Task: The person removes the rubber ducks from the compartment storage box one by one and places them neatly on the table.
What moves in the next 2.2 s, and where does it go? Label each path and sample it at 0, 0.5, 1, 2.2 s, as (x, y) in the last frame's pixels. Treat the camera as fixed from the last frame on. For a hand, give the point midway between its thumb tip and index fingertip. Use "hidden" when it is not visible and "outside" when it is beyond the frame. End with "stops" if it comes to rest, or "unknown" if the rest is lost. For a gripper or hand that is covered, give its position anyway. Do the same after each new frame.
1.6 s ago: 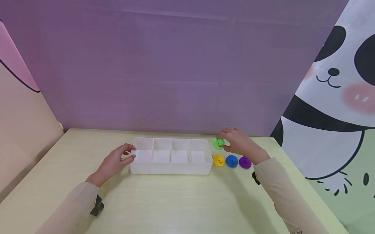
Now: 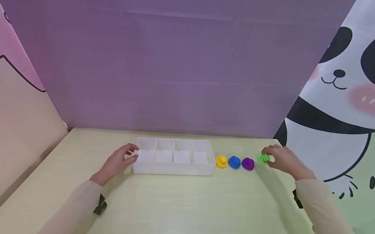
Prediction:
green rubber duck: (263, 159) (264, 165) stops

